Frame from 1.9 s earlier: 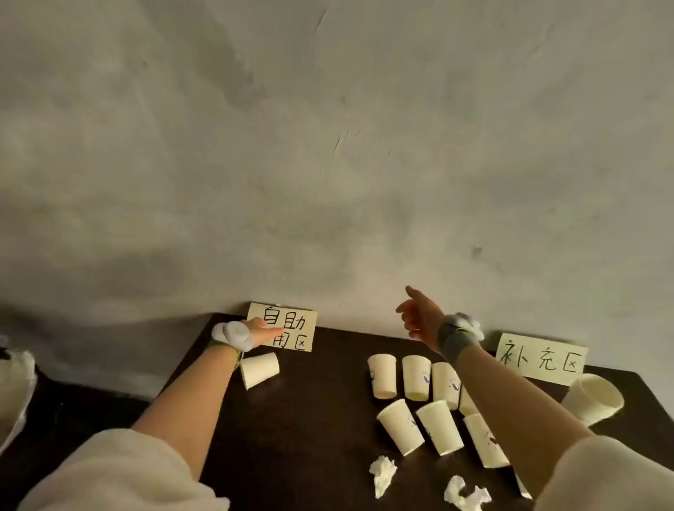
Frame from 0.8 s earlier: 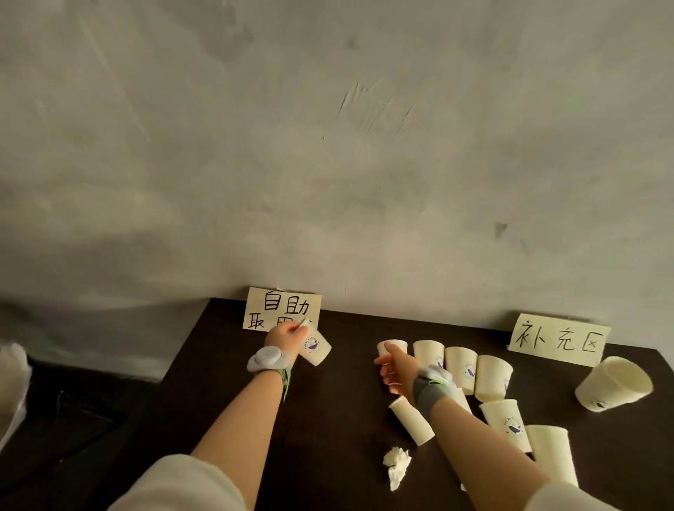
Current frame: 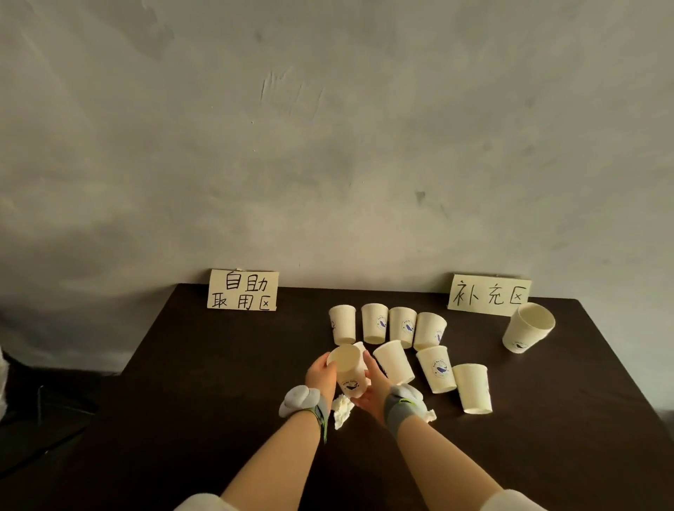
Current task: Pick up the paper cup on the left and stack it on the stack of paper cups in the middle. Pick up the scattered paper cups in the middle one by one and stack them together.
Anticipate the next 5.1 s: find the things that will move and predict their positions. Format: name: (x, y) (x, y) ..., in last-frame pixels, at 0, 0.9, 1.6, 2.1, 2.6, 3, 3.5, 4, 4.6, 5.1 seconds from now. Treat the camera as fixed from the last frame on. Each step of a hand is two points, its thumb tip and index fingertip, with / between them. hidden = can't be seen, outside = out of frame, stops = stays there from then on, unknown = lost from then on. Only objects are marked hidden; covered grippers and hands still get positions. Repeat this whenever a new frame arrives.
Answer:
white paper cup with blue logo: (350, 372) (303, 373) (302, 388) (299, 392) (308, 410) (317, 396) (330, 377) (333, 380) (323, 386) (330, 396)
white paper cup with blue logo: (353, 368) (353, 368) (334, 358) (319, 350) (308, 389) (314, 382) (329, 367) (332, 372) hidden hidden
white paper cup with blue logo: (394, 362) (394, 362) (394, 362) (394, 362) (394, 362) (394, 362) (393, 367) (377, 357) (335, 354) (330, 380)
left hand: (334, 366)/(333, 355) (286, 363)/(295, 359) (287, 377)/(288, 382) (274, 352)/(281, 360) (290, 377)/(293, 380) (297, 375)/(301, 376) (313, 357)/(320, 363) (313, 359)/(318, 367) (308, 344)/(311, 356) (314, 373)/(318, 366)
right hand: (360, 355)/(358, 372) (347, 333)/(368, 346) unknown

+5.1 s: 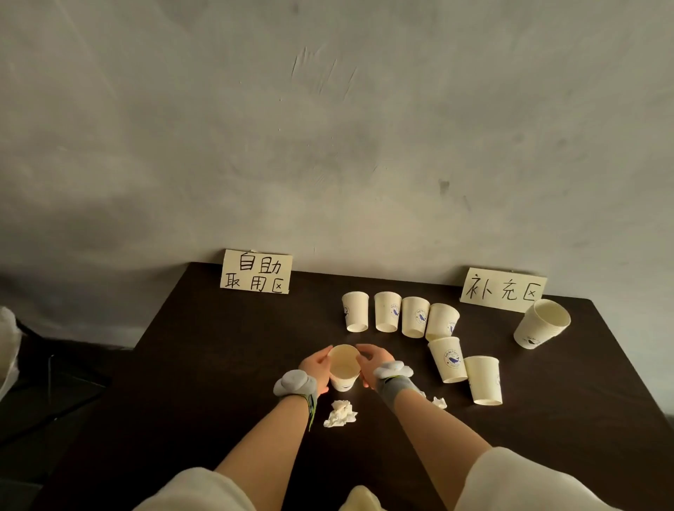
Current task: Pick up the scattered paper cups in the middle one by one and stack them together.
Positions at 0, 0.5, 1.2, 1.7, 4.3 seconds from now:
white paper cup with blue logo: (343, 378) (350, 368) (353, 366) (351, 370) (367, 372)
white paper cup with blue logo: (448, 359) (446, 368) (418, 342) (393, 329) (374, 356)
white paper cup with blue logo: (484, 379) (484, 379) (484, 379) (484, 379) (454, 370)
left hand: (329, 355)/(333, 348) (334, 351)/(339, 346) (345, 342)/(341, 346) (336, 342)/(332, 347) (350, 352)/(353, 348)
right hand: (358, 355)/(353, 349) (423, 328)/(426, 330) (423, 333)/(425, 350) (410, 328)/(407, 328) (473, 358)/(471, 353)

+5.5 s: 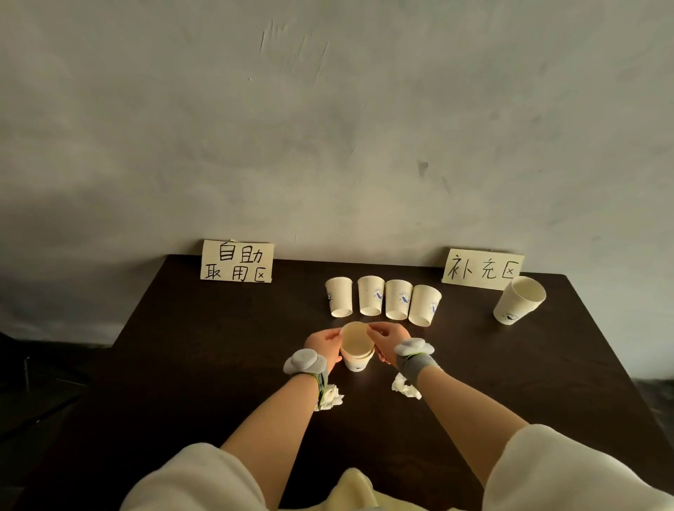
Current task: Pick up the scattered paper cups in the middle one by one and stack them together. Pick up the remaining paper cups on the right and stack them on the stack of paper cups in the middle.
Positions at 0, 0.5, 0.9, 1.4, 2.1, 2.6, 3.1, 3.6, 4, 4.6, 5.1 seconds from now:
white paper cup with blue logo: (357, 360) (365, 342) (375, 337) (373, 335) (369, 356) (369, 361) (369, 361) (366, 363) (356, 341) (336, 325) (338, 351)
white paper cup with blue logo: (356, 341) (365, 328) (376, 325) (374, 323) (369, 342) (371, 348) hidden hidden hidden hidden hidden
white paper cup with blue logo: (339, 296) (339, 296) (342, 297) (350, 306) (338, 303) (369, 315) (371, 334) (365, 348) (356, 328) (335, 313) (336, 338)
white paper cup with blue logo: (371, 295) (371, 295) (371, 295) (371, 295) (371, 295) (371, 295) (371, 295) (371, 295) (371, 295) (365, 299) (363, 321)
left hand: (344, 334)/(346, 331) (343, 315)/(344, 318) (343, 277)/(332, 270) (347, 284)/(336, 303) (323, 300)/(322, 301) (353, 294)/(356, 305) (359, 314)/(355, 336) (355, 333)/(357, 333) (341, 311)/(343, 322) (319, 298)/(321, 307) (321, 323)/(324, 333)
right hand: (368, 330)/(362, 326) (381, 324)/(379, 329) (392, 330)/(391, 326) (390, 326)/(389, 326) (383, 335)/(379, 344) (390, 298)/(381, 318) (378, 319)/(375, 336) (374, 341)/(370, 341) (378, 296)/(376, 308) (365, 274)/(372, 286) (373, 321)/(382, 321)

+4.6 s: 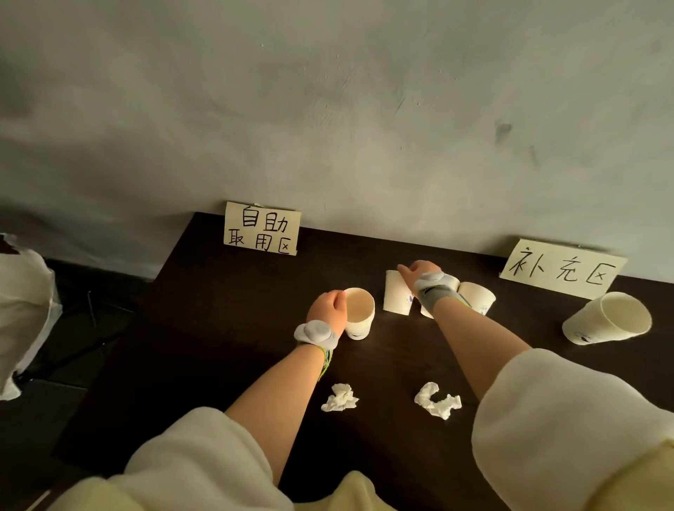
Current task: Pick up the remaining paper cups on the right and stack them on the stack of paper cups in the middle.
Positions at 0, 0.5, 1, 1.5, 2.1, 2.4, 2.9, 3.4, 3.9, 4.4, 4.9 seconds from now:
white paper cup with blue logo: (358, 323) (355, 356) (355, 363) (354, 370) (360, 368) (360, 366) (364, 347) (370, 322) (369, 345) (366, 357) (364, 367)
white paper cup with blue logo: (358, 309) (355, 341) (357, 347) hidden hidden hidden hidden hidden hidden hidden hidden
white paper cup with blue logo: (398, 292) (390, 323) (395, 297) (365, 333) (360, 342) (360, 342) (365, 330) (372, 308) (371, 330) (368, 343) hidden
white paper cup with blue logo: (428, 309) (428, 309) (428, 309) (428, 309) (428, 309) (428, 309) (428, 309) (434, 297) (414, 298) (408, 303) (372, 337)
left hand: (341, 290)/(344, 298) (339, 322)/(344, 330) (337, 315)/(342, 321) (346, 317)/(356, 337) (340, 332)/(349, 341) (344, 331)/(352, 329) (350, 316)/(358, 314) (358, 292)/(362, 295) (355, 316)/(360, 318) (350, 319)/(351, 325) (347, 318)/(357, 328)
right hand: (401, 265)/(409, 278) (402, 326)/(413, 329) (414, 295)/(413, 301) (383, 322)/(376, 322) (369, 331)/(366, 335) (369, 335)/(365, 333) (378, 313)/(375, 321) (437, 277)/(450, 278) (425, 307)/(429, 312) (429, 300)/(429, 292) (391, 324)/(385, 322)

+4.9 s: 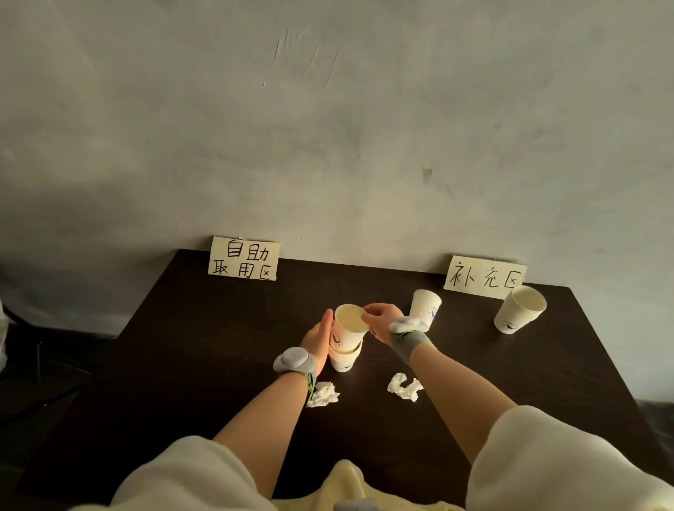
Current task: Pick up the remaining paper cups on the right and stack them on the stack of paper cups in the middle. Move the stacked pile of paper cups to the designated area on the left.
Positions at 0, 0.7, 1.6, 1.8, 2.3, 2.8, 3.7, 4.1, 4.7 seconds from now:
white paper cup with blue logo: (343, 359) (354, 359) (358, 326) (358, 329) (348, 357) (341, 355) (338, 364) (338, 363) (341, 357)
white paper cup with blue logo: (349, 328) (355, 334) (361, 300) (361, 304) (350, 336) (343, 339) hidden hidden hidden
white paper cup with blue logo: (424, 307) (424, 307) (415, 309) (407, 303) (398, 315) (373, 296) (338, 340) (341, 340) (346, 343)
left hand: (328, 310)/(336, 324) (345, 328)/(346, 326) (348, 294)/(350, 297) (348, 296)/(350, 299) (336, 321)/(337, 326) (328, 312)/(327, 323) (322, 326)/(331, 327) (323, 325)/(330, 327) (334, 328)/(333, 342)
right hand: (363, 314)/(358, 315) (365, 328)/(358, 325) (418, 296)/(423, 306) (416, 285)/(416, 305) (412, 327)/(414, 314) (398, 303)/(389, 290) (356, 339)/(345, 342) (359, 339)/(344, 336) (350, 337)/(349, 346)

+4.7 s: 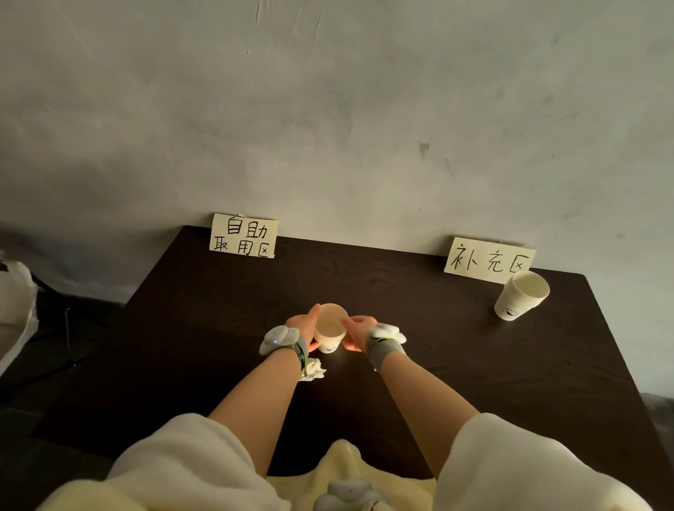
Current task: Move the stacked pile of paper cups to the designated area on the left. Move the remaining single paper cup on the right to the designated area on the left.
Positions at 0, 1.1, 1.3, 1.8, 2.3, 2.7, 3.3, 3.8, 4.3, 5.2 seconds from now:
white paper cup with blue logo: (330, 335) (222, 274) (213, 270) (216, 268) stops
white paper cup with blue logo: (330, 321) (210, 258) (200, 253) (203, 251) stops
tall white paper cup stack: (521, 296) (521, 296) (521, 296) (521, 296) (521, 296) (521, 296) (522, 295) (456, 273) (295, 270) (244, 259)
left hand: (319, 306)/(319, 319) (194, 251)/(202, 264) (186, 251)/(194, 256) (185, 248)/(193, 254) (250, 299)/(263, 307) (401, 295)/(407, 309) (529, 277)/(505, 273) (448, 271)/(450, 269) (284, 263)/(284, 267) (231, 261)/(238, 276)
right hand: (337, 315)/(338, 325) (223, 257)/(226, 265) (211, 255)/(214, 261) (214, 250)/(217, 258) (294, 281)/(285, 289) (421, 311)/(417, 320) (539, 281)/(533, 295) (469, 276)/(467, 281) (304, 265)/(303, 275) (273, 262)/(273, 274)

